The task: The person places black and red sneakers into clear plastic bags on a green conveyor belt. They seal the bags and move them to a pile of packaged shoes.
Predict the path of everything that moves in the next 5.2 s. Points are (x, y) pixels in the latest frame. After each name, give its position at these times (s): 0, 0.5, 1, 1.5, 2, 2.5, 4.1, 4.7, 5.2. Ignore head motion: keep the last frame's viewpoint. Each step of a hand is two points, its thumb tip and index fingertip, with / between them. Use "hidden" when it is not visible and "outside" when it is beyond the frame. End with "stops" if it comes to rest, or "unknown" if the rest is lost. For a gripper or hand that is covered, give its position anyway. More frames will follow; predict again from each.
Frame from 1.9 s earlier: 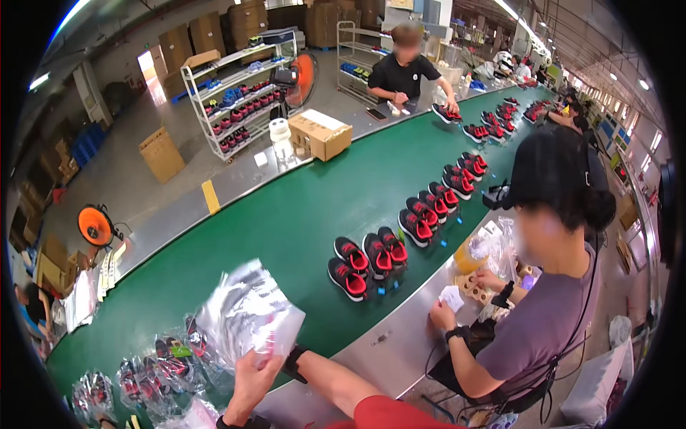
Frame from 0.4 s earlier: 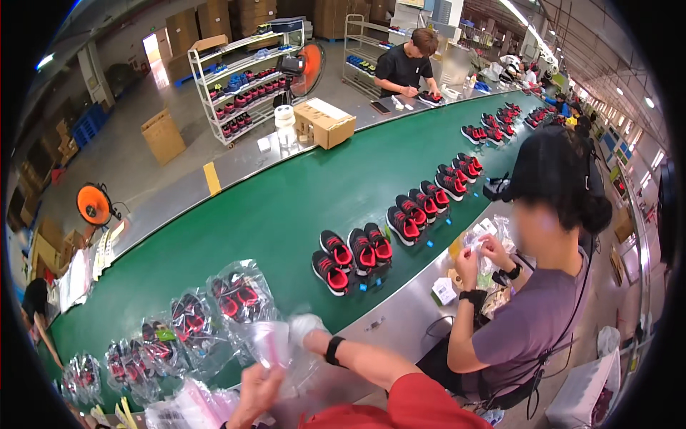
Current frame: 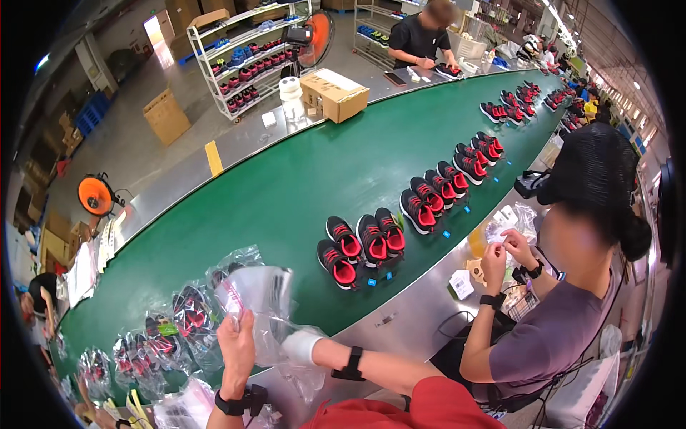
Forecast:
bunch of clear plastic bags: (253, 295) (254, 288) (237, 311) (238, 319) (329, 336) (296, 328) (264, 322) (266, 290) (281, 293)
pair of black and red sneakers: (339, 252) (337, 250) (333, 257) (307, 360) (289, 378) (295, 323) (257, 276) stops
pair of black and red sneakers: (381, 237) (381, 237) (381, 237) (381, 237) (381, 237) (381, 237) (381, 237) (360, 247) (341, 330)
clear plastic bag: (289, 352) (292, 323) (280, 350) (288, 377) (288, 361) (283, 327) (266, 268) stops
clear plastic bag: hidden hidden hidden hidden hidden hidden (288, 347) (299, 321) (305, 327)
left hand: (248, 313)/(248, 327) (241, 311)/(241, 318) (232, 341)/(234, 344) (253, 334)/(257, 330) (351, 350)/(345, 347) (317, 361)/(313, 357) (267, 342)/(267, 349) (261, 311)/(262, 316) (299, 311)/(302, 313)
right hand: (287, 353)/(290, 349) (341, 289)/(342, 269) (328, 290)/(337, 276) (346, 370)/(346, 351) (322, 402)/(319, 390) (298, 295)/(275, 303) (294, 350)/(290, 339) (351, 278)/(359, 268) (358, 346)/(365, 328)

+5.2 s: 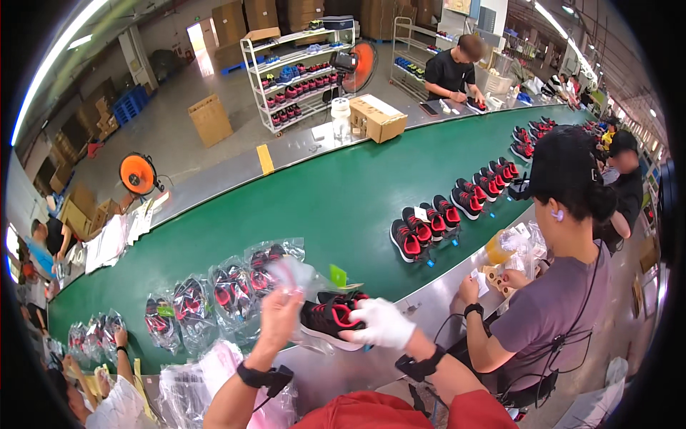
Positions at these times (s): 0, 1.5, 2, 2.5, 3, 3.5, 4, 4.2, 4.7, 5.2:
bunch of clear plastic bags: (289, 276) (328, 264) (338, 278) (330, 267) (323, 283) (315, 267) (307, 265) (311, 264) (390, 286) (326, 262)
pair of black and red sneakers: (336, 317) (305, 273) (291, 258) stops
pair of black and red sneakers: (411, 234) (411, 234) (411, 234) (411, 234) (411, 234) (397, 241) (394, 255) (370, 303) (344, 348) (351, 325)
clear plastic bag: (305, 316) (309, 266) (295, 255) stops
clear plastic bag: hidden hidden (329, 325) (335, 296) (322, 323) (325, 304) (327, 305) (327, 311) (338, 304) (332, 316)
left hand: (302, 294)/(304, 297) (348, 305)/(342, 303) (320, 286)/(323, 284) (329, 290)/(331, 290) (314, 305)/(311, 309) (306, 284)/(305, 289) (307, 281)/(309, 281) (324, 284)/(326, 287) (387, 304)/(378, 304) (331, 287)/(332, 290)
right hand: (349, 337)/(359, 324) (312, 286)/(314, 279) (332, 314)/(325, 312) (348, 312)/(348, 299) (329, 322)/(328, 315) (393, 274)/(400, 262) (444, 262)/(408, 252) (389, 324)/(386, 305) (357, 368)/(356, 356) (335, 349)/(339, 338)

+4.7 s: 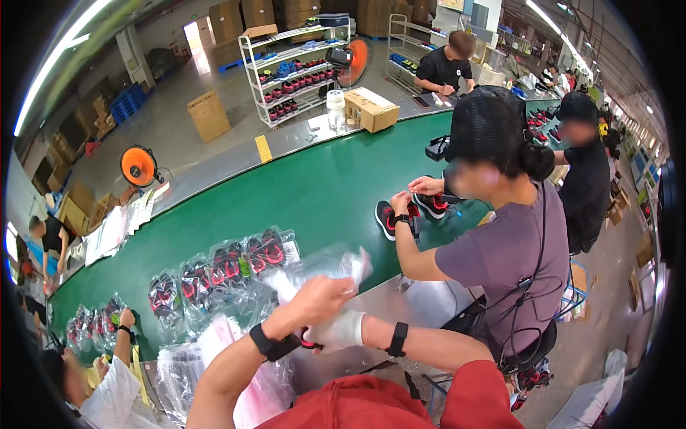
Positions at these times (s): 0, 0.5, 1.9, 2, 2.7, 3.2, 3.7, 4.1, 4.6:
bunch of clear plastic bags: (345, 267) (284, 244) (276, 250) (302, 255) (290, 239) (311, 239) (298, 229) (336, 228) (341, 266)
pair of black and red sneakers: (303, 327) (317, 308) (282, 236) stops
pair of black and red sneakers: (396, 218) (396, 218) (396, 218) (396, 218) (396, 218) (370, 225) (348, 269) (347, 289) (331, 321)
clear plastic bag: (303, 287) (302, 299) (284, 234) stops
clear plastic bag: hidden hidden (306, 281) (327, 280) (313, 271) (328, 266) (323, 272) (330, 277) (313, 301)
left hand: (341, 284)/(335, 284) (289, 266)/(290, 269) (275, 270)/(277, 270) (303, 277)/(305, 282) (289, 254)/(288, 256) (299, 255)/(298, 260) (311, 246)/(313, 248) (348, 246)/(338, 253) (339, 273)/(332, 273)
right hand: (318, 349)/(317, 336) (302, 332)/(306, 321) (335, 280)/(339, 270) (319, 296)/(319, 284) (337, 256)/(335, 254) (366, 243)/(373, 237) (366, 279)/(366, 268) (339, 324)/(339, 315) (326, 359)/(330, 348)

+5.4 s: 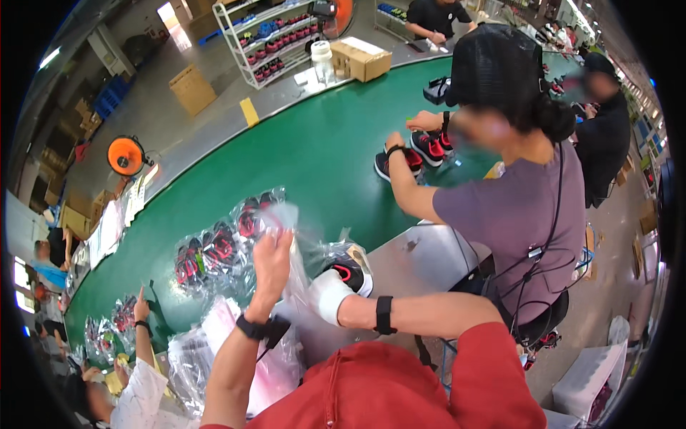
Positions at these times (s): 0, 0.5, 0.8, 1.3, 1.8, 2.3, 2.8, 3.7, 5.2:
bunch of clear plastic bags: (279, 220) (331, 255) (299, 258) (278, 220) (280, 237) (270, 248) (293, 250) (272, 220) (319, 243)
pair of black and red sneakers: (345, 275) (316, 239) (301, 219) (280, 192) hidden hidden hidden hidden hidden
pair of black and red sneakers: (397, 163) (397, 163) (397, 163) (397, 163) (397, 163) (397, 163) (397, 163) (360, 180) (340, 257)
clear plastic bag: (327, 268) (305, 232) (295, 214) (282, 189) hidden hidden hidden hidden hidden
clear plastic bag: hidden hidden hidden hidden (297, 284) (292, 275) (302, 262) (304, 235) (334, 246)
left hand: (290, 234)/(286, 248) (320, 307)/(323, 305) (338, 306)/(337, 306) (292, 253)/(285, 260) (263, 249)/(269, 245) (259, 255)/(261, 246) (321, 291)/(320, 286) (269, 243)/(270, 244) (319, 277)/(316, 279)
right hand: (318, 306)/(322, 300) (302, 315)/(296, 305) (303, 283)/(298, 269) (275, 226)/(271, 208) (294, 262)/(300, 272) (306, 263)/(310, 265) (295, 277)/(294, 269) (362, 216)/(367, 199) (322, 280)/(330, 272)

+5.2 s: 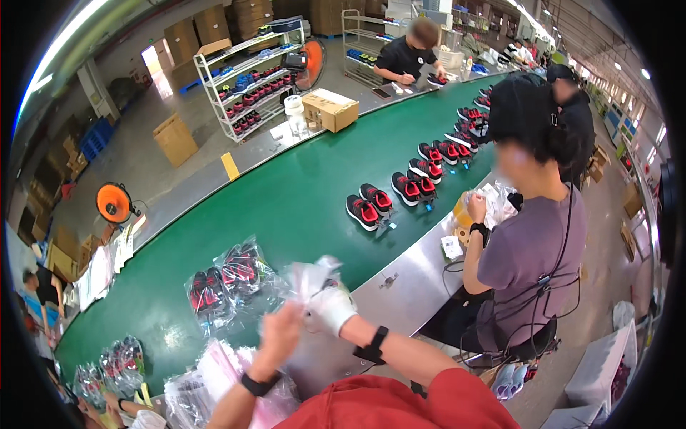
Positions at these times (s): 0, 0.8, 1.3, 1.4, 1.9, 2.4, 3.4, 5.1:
bunch of clear plastic bags: (305, 284) (283, 246) (273, 265) (281, 262) (309, 294) (250, 265) (269, 284) (267, 287)
pair of black and red sneakers: (325, 295) (298, 230) (245, 264) stops
clear plastic bag: (318, 285) (293, 236) (248, 259) stops
clear plastic bag: hidden hidden (301, 287) (310, 291) (314, 295) (275, 289) (300, 314) (297, 317)
left hand: (307, 314)/(305, 316) (284, 263)/(284, 264) (267, 267)/(270, 266) (257, 272)/(259, 272) (328, 340)/(325, 344) (246, 282)/(248, 282) (264, 300)/(265, 304) (267, 309)/(268, 305)
right hand: (310, 318)/(317, 310) (296, 271)/(294, 265) (332, 278)/(334, 282) (338, 280)/(340, 275) (301, 306)/(295, 300) (305, 279)/(300, 279) (343, 317)/(340, 315) (349, 322)/(347, 321)

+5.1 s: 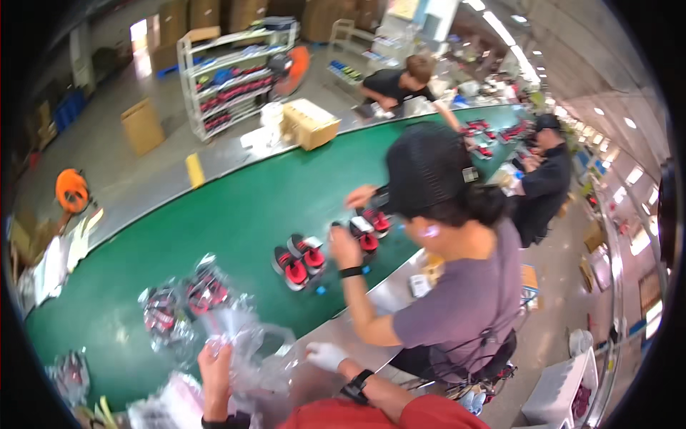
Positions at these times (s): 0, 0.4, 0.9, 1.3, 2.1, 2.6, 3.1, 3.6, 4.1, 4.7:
bunch of clear plastic bags: (227, 325) (223, 328) (226, 306) (218, 293) (275, 305) (253, 333) (282, 314) (241, 288) (257, 301) (295, 338)
pair of black and red sneakers: (299, 261) (299, 261) (292, 263) (287, 323) (294, 361) (298, 329) (270, 299) (249, 274) (237, 287) (237, 287)
clear plastic bag: (260, 359) (257, 351) (262, 323) (257, 334) (282, 341) (301, 313) (273, 289) (253, 269) (242, 284) (242, 284)
left hand: (228, 349)/(228, 345) (224, 348)/(225, 346) (222, 328)/(222, 326) (235, 313)/(236, 314) (278, 310)/(276, 307) (286, 367)/(284, 368) (342, 355)/(335, 357) (247, 305)/(248, 306) (237, 304)/(242, 305) (312, 388)/(310, 386)
right hand: (309, 356)/(307, 353) (299, 305)/(304, 289) (293, 289)/(297, 279) (303, 329)/(302, 325) (286, 400)/(285, 389) (279, 353)/(279, 348) (267, 342)/(264, 332) (258, 304)/(259, 297) (323, 313)/(327, 305) (265, 344)/(264, 337)

